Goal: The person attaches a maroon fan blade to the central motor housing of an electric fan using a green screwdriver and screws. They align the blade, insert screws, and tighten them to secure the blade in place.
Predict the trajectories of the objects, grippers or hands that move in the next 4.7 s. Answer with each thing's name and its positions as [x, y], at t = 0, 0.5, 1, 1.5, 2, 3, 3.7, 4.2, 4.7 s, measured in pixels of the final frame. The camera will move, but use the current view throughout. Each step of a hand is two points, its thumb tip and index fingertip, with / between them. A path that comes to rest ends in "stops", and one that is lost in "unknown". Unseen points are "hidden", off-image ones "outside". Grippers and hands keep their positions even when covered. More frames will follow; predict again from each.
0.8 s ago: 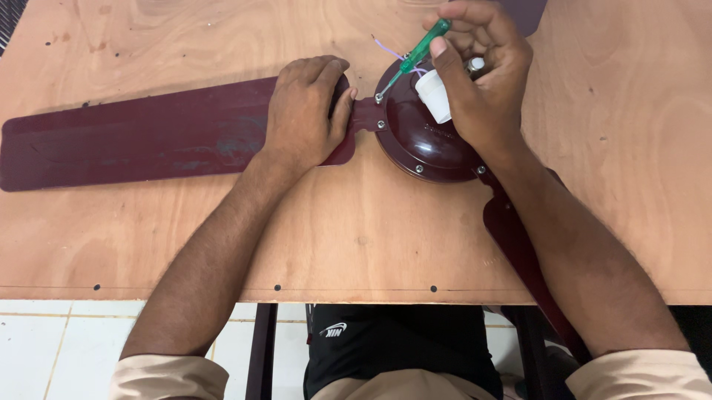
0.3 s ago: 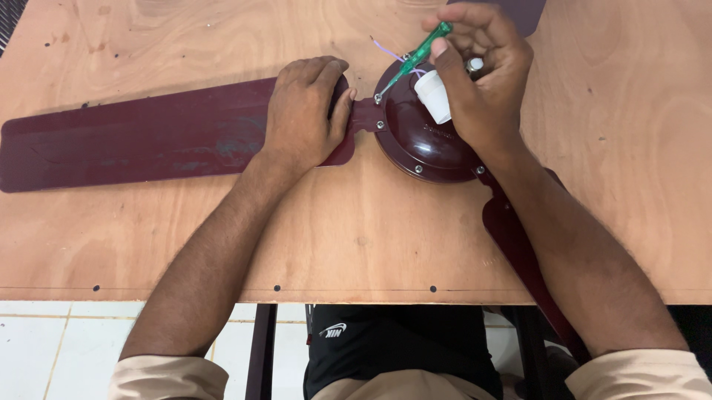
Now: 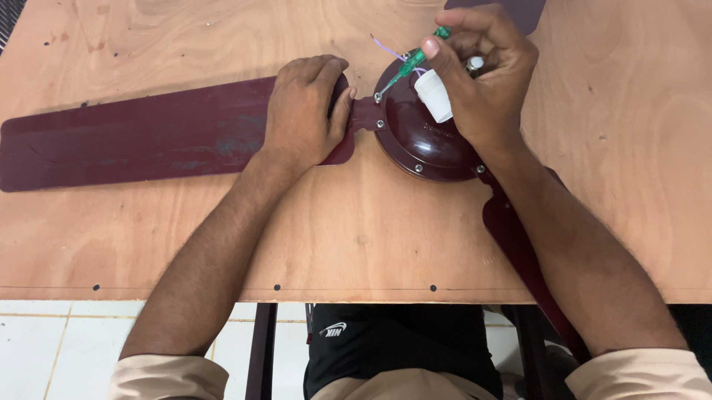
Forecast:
right hand: [427, 40]/[441, 21] [430, 40]/[442, 21] [430, 38]/[450, 13] [431, 39]/[443, 19] [432, 37]/[447, 15] [435, 31]/[449, 18] stops

